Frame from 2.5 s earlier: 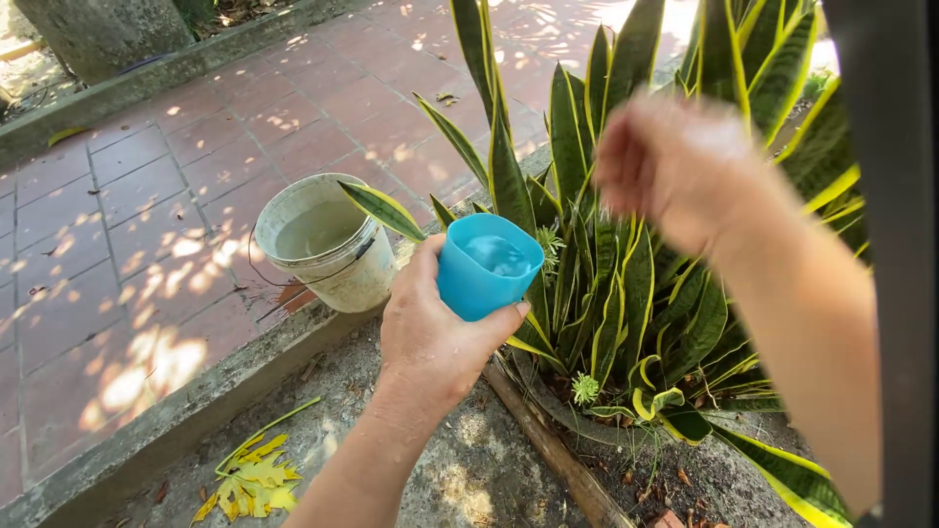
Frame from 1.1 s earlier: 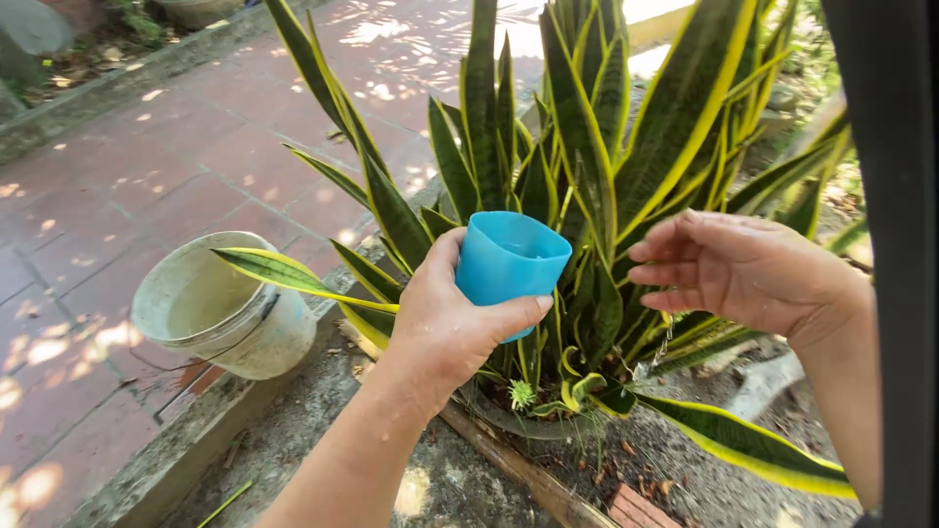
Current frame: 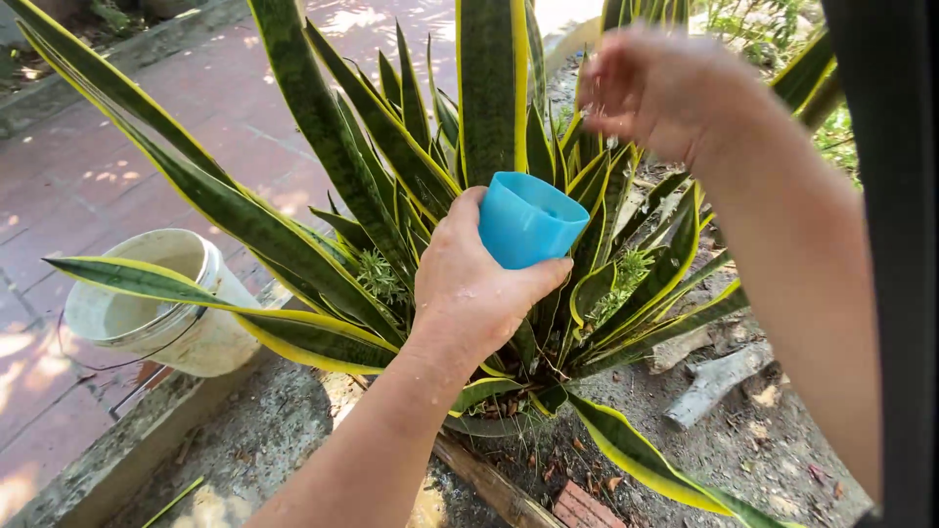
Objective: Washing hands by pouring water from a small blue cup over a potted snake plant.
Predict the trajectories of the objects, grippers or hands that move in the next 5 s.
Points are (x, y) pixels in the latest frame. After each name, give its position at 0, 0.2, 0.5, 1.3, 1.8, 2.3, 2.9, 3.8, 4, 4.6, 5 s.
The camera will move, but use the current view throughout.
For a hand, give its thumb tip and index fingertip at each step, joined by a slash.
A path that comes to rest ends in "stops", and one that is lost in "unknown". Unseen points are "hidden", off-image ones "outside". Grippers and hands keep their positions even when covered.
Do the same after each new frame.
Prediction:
small blue plastic cup: (530, 221) (542, 214) (560, 227) (521, 230) (557, 252) (524, 243) (522, 260) (498, 251) (497, 259) (515, 263) (480, 261)
left hand: (559, 271)/(487, 198) (571, 268)/(496, 187) (563, 281)/(517, 183) (554, 281)/(474, 205) (552, 299)/(518, 208) (552, 294)/(478, 218) (547, 312)/(478, 235) (531, 297)/(448, 229) (529, 308)/(452, 236) (536, 310)/(472, 224) (518, 304)/(434, 241)

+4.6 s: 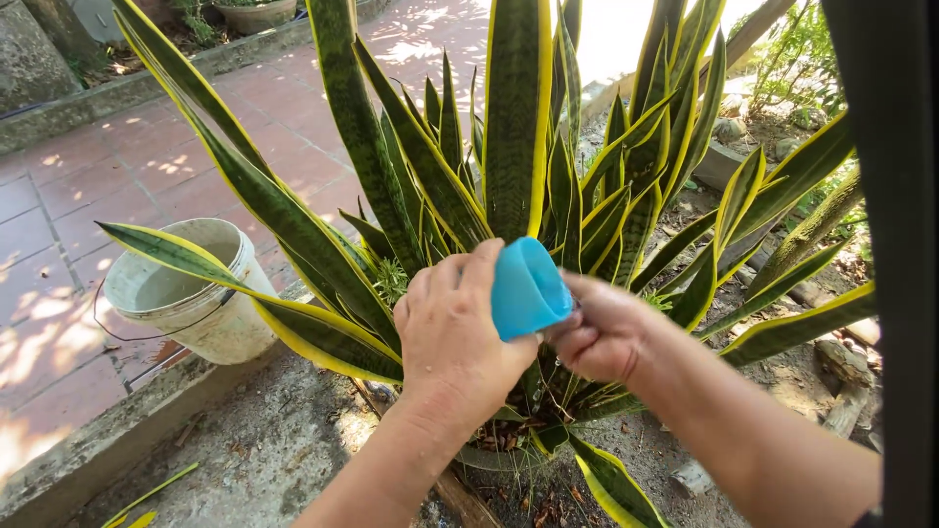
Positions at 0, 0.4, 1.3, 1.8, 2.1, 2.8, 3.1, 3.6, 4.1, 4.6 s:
small blue plastic cup: (528, 289) (494, 282) (610, 292) (658, 211) (638, 277) (613, 300) (613, 259) (638, 350) (593, 266) (632, 357)
left hand: (543, 338)/(491, 245) (525, 328)/(453, 256) (556, 308)/(559, 292) (540, 267)/(556, 278) (562, 247)/(584, 259) (496, 298)/(502, 301) (500, 272)/(512, 282) (525, 266)/(529, 288) (491, 294)/(502, 296) (537, 280)/(542, 281)
right hand: (550, 278)/(548, 295) (648, 105)/(626, 113) (665, 302)/(662, 317) (686, 237)/(698, 251) (694, 289)/(686, 308) (642, 325)/(650, 338) (652, 280)/(654, 291) (678, 365)/(671, 379) (618, 291)/(622, 294) (669, 364)/(661, 383)

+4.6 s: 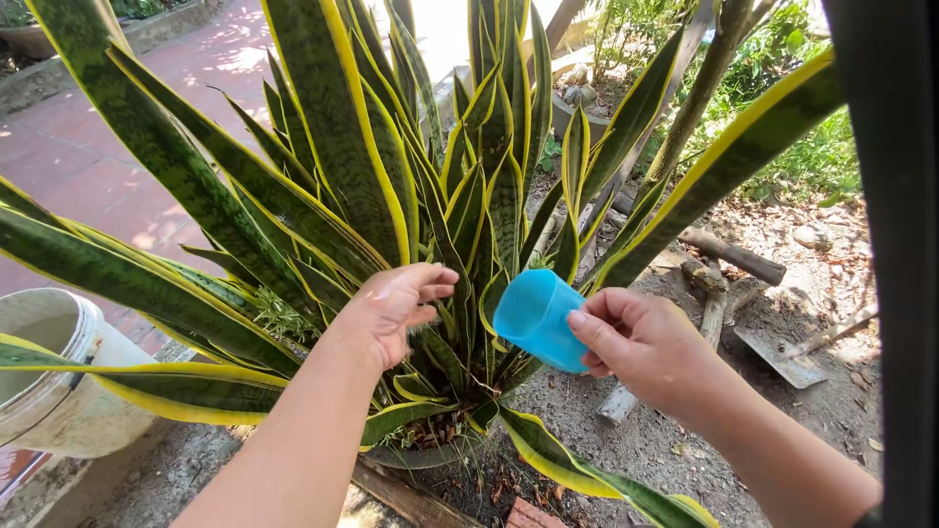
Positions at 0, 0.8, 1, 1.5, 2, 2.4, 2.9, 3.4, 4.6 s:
small blue plastic cup: (543, 320) (495, 239) (540, 289) (521, 301) (513, 172) (543, 332) (420, 402) (182, 511) outside
left hand: (441, 270)/(447, 269) (426, 255)/(421, 261) (442, 235)/(448, 248) (416, 286)/(430, 297) (430, 227)/(445, 237) (459, 279)/(465, 283) (306, 408)/(303, 394) outside outside
right hand: (575, 316)/(573, 336) (547, 233)/(539, 252) (584, 289)/(578, 315) (544, 324)/(557, 334) (513, 217)/(530, 224) (556, 363)/(569, 365) (457, 418)/(469, 417) outside/(242, 511) outside

